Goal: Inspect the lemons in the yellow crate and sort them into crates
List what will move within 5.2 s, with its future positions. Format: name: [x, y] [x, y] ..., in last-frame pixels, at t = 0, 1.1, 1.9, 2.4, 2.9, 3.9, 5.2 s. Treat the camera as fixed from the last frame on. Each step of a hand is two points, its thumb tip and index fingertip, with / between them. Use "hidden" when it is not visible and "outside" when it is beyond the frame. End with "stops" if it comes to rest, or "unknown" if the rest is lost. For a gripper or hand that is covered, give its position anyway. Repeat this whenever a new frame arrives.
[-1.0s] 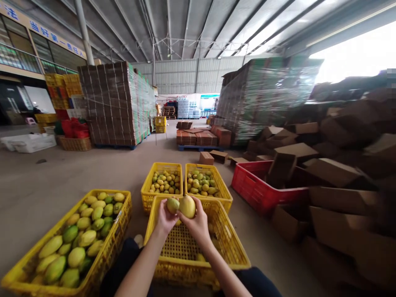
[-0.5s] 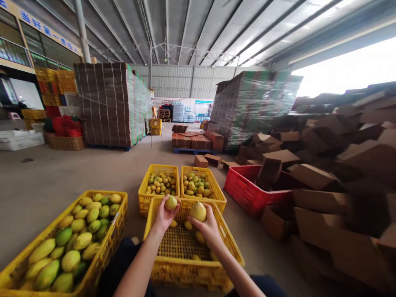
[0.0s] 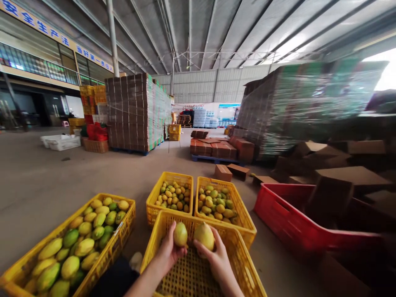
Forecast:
small yellow-green lemon: [180, 234] [187, 229] [196, 227] [198, 246] [200, 232] [195, 234] [192, 233]
large yellow lemon: [204, 238] [206, 240] [217, 236] [218, 250] [218, 241] [213, 235] [213, 247]
left hand: [176, 219]/[185, 231] [193, 241]/[188, 220] [202, 236]/[195, 219] [196, 228]/[203, 246] [207, 239]/[202, 222] [207, 242]/[197, 223] [190, 218]/[194, 225]
right hand: [196, 238]/[202, 226] [200, 244]/[206, 227] [207, 241]/[215, 224] [219, 237]/[215, 247] [209, 245]/[223, 232] [209, 239]/[213, 226] [218, 234]/[213, 237]

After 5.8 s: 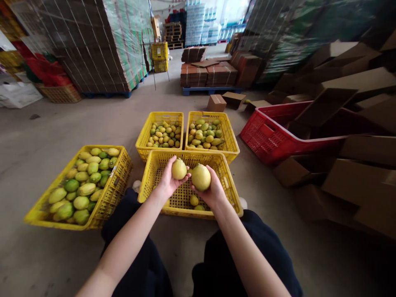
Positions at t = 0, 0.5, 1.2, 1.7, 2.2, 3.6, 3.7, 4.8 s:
left hand: [175, 158]/[183, 163] [176, 161]/[184, 163] [175, 165]/[179, 165] [173, 164]/[179, 165] [172, 165]/[179, 163] [168, 160]/[177, 160] [171, 158]/[177, 160] [172, 155]/[181, 160]
right hand: [205, 166]/[199, 169] [206, 169]/[202, 171] [205, 174]/[200, 172] [204, 173]/[196, 171] [203, 172]/[196, 169] [208, 171]/[206, 171] [208, 173]/[204, 172] unknown

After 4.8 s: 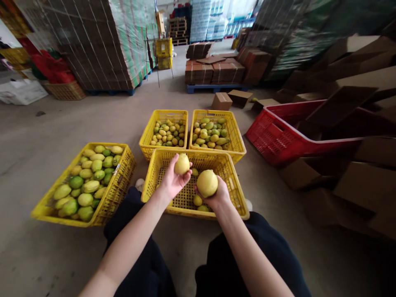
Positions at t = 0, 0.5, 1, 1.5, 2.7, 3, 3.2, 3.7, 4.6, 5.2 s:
small yellow-green lemon: [182, 164] [184, 167] [186, 166] [184, 161] [193, 169] [189, 165] [184, 160] [180, 162] [180, 169] [176, 169]
large yellow lemon: hidden [205, 178] [204, 175] [204, 172] [208, 171] [209, 169] [209, 166] [210, 171] [206, 183] [207, 182]
left hand: [178, 155]/[187, 160] [179, 157]/[192, 158] [179, 160]/[190, 162] [186, 159]/[181, 153] [195, 175]/[200, 168] [198, 173]/[192, 159] [191, 164]/[181, 155] [177, 154]/[184, 155] [178, 156]/[184, 161] [177, 159]/[181, 161]

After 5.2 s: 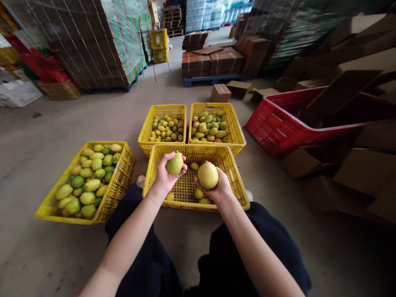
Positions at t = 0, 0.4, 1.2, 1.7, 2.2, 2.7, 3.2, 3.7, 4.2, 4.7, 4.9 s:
small yellow-green lemon: [174, 163] [170, 162] [177, 164] [180, 159] [181, 159] [181, 160] [181, 160] [182, 159] [183, 156] [194, 163] [193, 162]
large yellow lemon: [207, 175] [208, 175] [208, 174] [205, 168] [206, 170] [206, 171] [203, 165] [203, 164] [215, 160] stops
left hand: [175, 153]/[179, 155] [168, 152]/[173, 154] [172, 155]/[178, 153] [174, 155]/[184, 151] [174, 153]/[184, 154] [174, 154]/[185, 155] [176, 153]/[185, 155] [176, 152]/[185, 155] [193, 162]/[183, 145] [203, 172]/[200, 153] [202, 171]/[198, 152]
right hand: [210, 167]/[207, 166] [212, 169]/[206, 165] [212, 169]/[207, 165] [209, 162]/[202, 162] [210, 163]/[200, 165] [209, 163]/[200, 165] [203, 161]/[202, 159] [199, 162]/[201, 159] [202, 166]/[224, 147] [212, 166]/[217, 148] [211, 166]/[221, 148]

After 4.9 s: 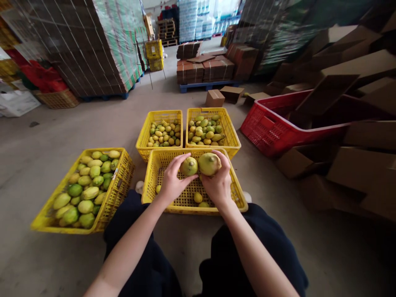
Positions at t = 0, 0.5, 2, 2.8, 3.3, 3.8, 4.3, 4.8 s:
small yellow-green lemon: [189, 166] [188, 165] [183, 161] [175, 163] [172, 164] [171, 168] [173, 178] [172, 163]
large yellow lemon: [209, 163] [206, 165] [201, 167] [201, 168] [200, 170] [198, 173] [201, 185] [206, 168]
left hand: [197, 174]/[193, 156] [197, 175]/[190, 156] [186, 163]/[185, 158] [173, 156]/[179, 160] [169, 155]/[178, 159] [170, 156]/[173, 156] [172, 161]/[177, 174] [169, 155]/[175, 147]
right hand: [207, 169]/[214, 152] [203, 171]/[209, 154] [205, 162]/[206, 160] [202, 163]/[201, 161] [203, 159]/[198, 162] [201, 158]/[193, 160] [204, 169]/[197, 174] [212, 156]/[201, 154]

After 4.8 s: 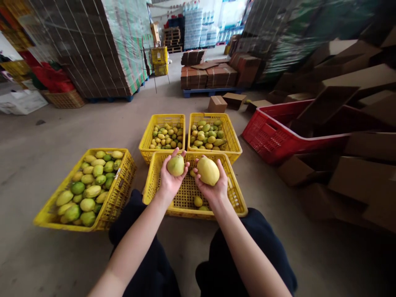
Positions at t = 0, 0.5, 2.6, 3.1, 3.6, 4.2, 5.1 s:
large yellow lemon: [208, 171] [204, 168] [200, 221] hidden hidden hidden hidden
bumpy yellow lemon with green tip: hidden hidden [204, 183] [204, 183] [204, 183] [201, 180] [231, 170]
left hand: [173, 157]/[179, 149] [173, 159]/[177, 155] [156, 198]/[156, 193] [163, 197]/[162, 191] [172, 208]/[174, 197] [172, 206]/[171, 198] unknown
right hand: [214, 160]/[204, 157] [213, 159]/[207, 154] [199, 204]/[194, 208] [221, 166]/[222, 166] [201, 181]/[202, 179] [197, 182]/[201, 179] [228, 166]/[223, 166]

